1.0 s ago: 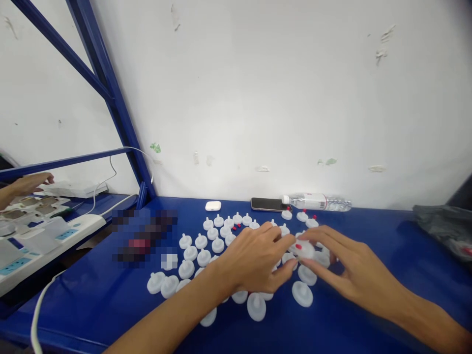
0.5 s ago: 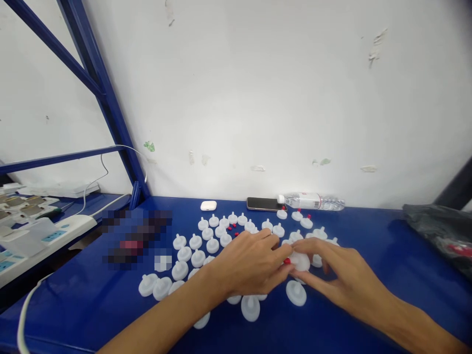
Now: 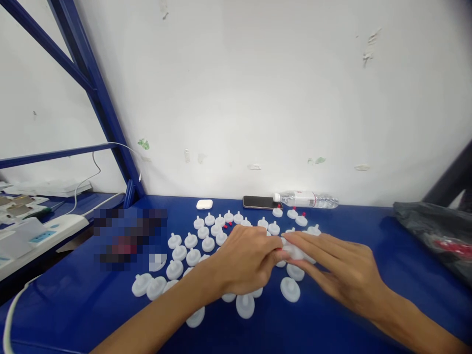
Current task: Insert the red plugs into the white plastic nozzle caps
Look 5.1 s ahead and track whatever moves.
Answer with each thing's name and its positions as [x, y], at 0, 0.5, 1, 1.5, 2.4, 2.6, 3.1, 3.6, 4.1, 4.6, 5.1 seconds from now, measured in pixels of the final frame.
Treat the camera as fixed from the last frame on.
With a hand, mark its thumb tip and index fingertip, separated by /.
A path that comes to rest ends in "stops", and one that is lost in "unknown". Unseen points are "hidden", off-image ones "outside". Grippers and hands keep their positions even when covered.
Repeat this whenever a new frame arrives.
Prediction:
white plastic nozzle cap: [295, 252] [354, 198] [310, 229] [313, 236] hidden hidden hidden hidden hidden hidden hidden
white plastic nozzle cap: [301, 220] [301, 220] [301, 220] [301, 220] [301, 220] [301, 220] [303, 224] [290, 252] [305, 249] [310, 220] [311, 214]
small red plug: [304, 214] [304, 214] [304, 214] [304, 214] [304, 214] [304, 214] [298, 219] [275, 247] hidden hidden hidden
left hand: [282, 251]/[268, 266] [258, 220]/[247, 243] [247, 229]/[242, 236] [251, 222]/[249, 234] [253, 224]/[251, 234] [253, 223]/[251, 234] [262, 228]/[259, 229] [282, 252]/[274, 260] [267, 219]/[247, 241] [240, 230]/[238, 239] [240, 225]/[236, 238]
right hand: [295, 254]/[288, 237] [344, 204]/[350, 185] [305, 229]/[301, 226] [303, 232]/[301, 236] [314, 219]/[301, 214] [312, 222]/[299, 215] [306, 235]/[299, 230] [295, 264]/[290, 252] [308, 255]/[306, 253] [312, 226]/[312, 224] [310, 217]/[306, 207]

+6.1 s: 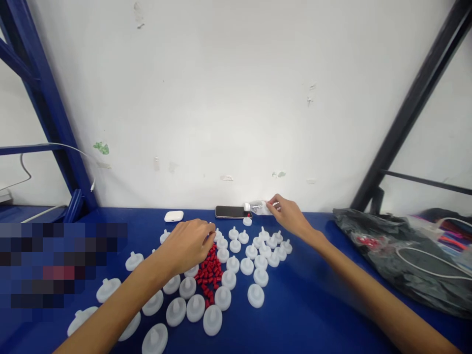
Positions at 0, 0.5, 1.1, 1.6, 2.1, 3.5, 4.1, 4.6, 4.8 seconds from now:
white plastic nozzle cap: [267, 207] [248, 252] [245, 248] [283, 206] [269, 224] [262, 226] stops
white plastic nozzle cap: [247, 221] [247, 221] [247, 221] [247, 221] [247, 221] [247, 221] [246, 221] [251, 230] [238, 245]
small red plug: [252, 233] [238, 254] hidden hidden hidden hidden hidden hidden hidden
small red plug: [248, 215] [248, 215] [248, 215] [248, 215] [248, 215] [248, 215] [247, 214] [243, 230] [228, 247]
left hand: [212, 233]/[208, 246] [241, 258]/[232, 253] [238, 247]/[225, 265] [208, 229]/[200, 243] [210, 239]/[205, 251] [212, 233]/[208, 244] [211, 232]/[208, 244] [224, 241]/[222, 242] [238, 256]/[226, 256]
right hand: [266, 206]/[267, 206] [241, 255]/[234, 237] [239, 258]/[234, 243] [279, 206]/[280, 200] [268, 220]/[268, 221] [261, 227]/[258, 230] [245, 214]/[246, 210] [245, 236]/[242, 228] [234, 253]/[228, 228]

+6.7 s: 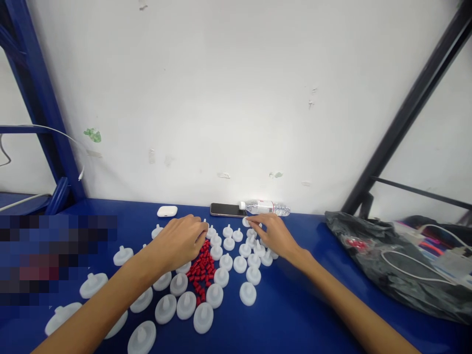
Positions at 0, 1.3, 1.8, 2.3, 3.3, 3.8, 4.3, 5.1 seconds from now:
white plastic nozzle cap: [248, 221] [235, 226] [235, 226] [242, 223] [238, 223] [251, 233] stops
left hand: [203, 230]/[202, 240] [205, 236]/[201, 241] [206, 243]/[200, 241] [206, 243]/[201, 240] [205, 240]/[199, 241] [198, 224]/[197, 232] [172, 210]/[165, 210] [130, 191]/[127, 190]
right hand: [250, 223]/[244, 221] [248, 226]/[237, 227] [246, 226]/[237, 229] [246, 224]/[239, 227] [236, 223]/[235, 221] [238, 214]/[244, 221] [248, 202]/[248, 213] [277, 202]/[275, 214]

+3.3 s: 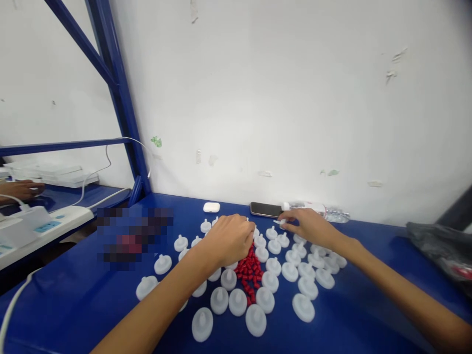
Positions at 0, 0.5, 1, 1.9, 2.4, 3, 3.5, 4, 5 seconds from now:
white plastic nozzle cap: [284, 224] [301, 237] [301, 237] [301, 237] [301, 237] hidden hidden hidden hidden
left hand: [252, 237]/[246, 238] [245, 221]/[243, 228] [218, 205]/[213, 205] [185, 186]/[182, 185] unknown
right hand: [282, 224]/[280, 221] [286, 215]/[292, 223] [297, 202]/[296, 215] [338, 205]/[333, 218] [334, 213]/[311, 219] [326, 216]/[302, 217] [318, 223]/[297, 223] [317, 223]/[297, 224] [316, 227]/[297, 225]

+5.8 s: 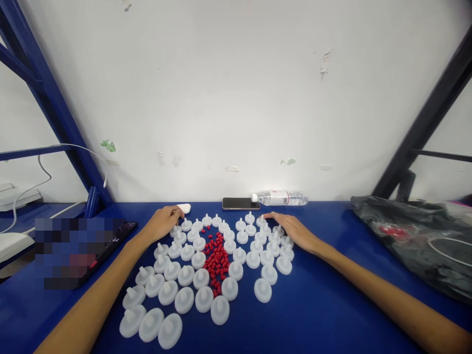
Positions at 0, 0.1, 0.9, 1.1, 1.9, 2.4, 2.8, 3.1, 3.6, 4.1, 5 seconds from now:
left hand: [187, 216]/[183, 215] [187, 216]/[184, 215] [191, 214]/[187, 214] [190, 213]/[187, 213] [185, 214]/[181, 214] [186, 221]/[180, 221] [189, 222]/[184, 217] [187, 223]/[183, 217] [186, 220]/[183, 215] [186, 212]/[181, 208] [182, 207]/[178, 201]
right hand: [274, 213]/[262, 215] [274, 213]/[262, 216] [274, 214]/[261, 216] [274, 213]/[262, 216] [274, 213]/[262, 217] [274, 213]/[261, 218] [273, 214]/[261, 218] [275, 211]/[262, 214] [282, 206]/[266, 211] [285, 204]/[270, 208] [284, 206]/[270, 212]

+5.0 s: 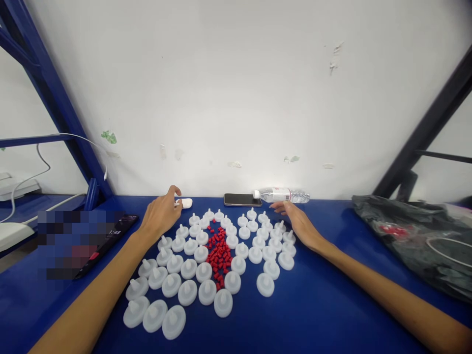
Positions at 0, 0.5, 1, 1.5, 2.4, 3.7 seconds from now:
white plastic nozzle cap: [176, 201] [173, 194] [172, 195] [175, 198] [177, 199] [154, 177]
left hand: [183, 202]/[178, 195] [182, 203]/[182, 195] [187, 200]/[182, 196] [187, 201]/[183, 198] [185, 201]/[179, 201] [174, 172]/[173, 158]
right hand: [286, 203]/[272, 208] [284, 204]/[271, 209] [284, 205]/[271, 209] [286, 204]/[273, 205] [221, 264]/[219, 270] [230, 217]/[226, 216]

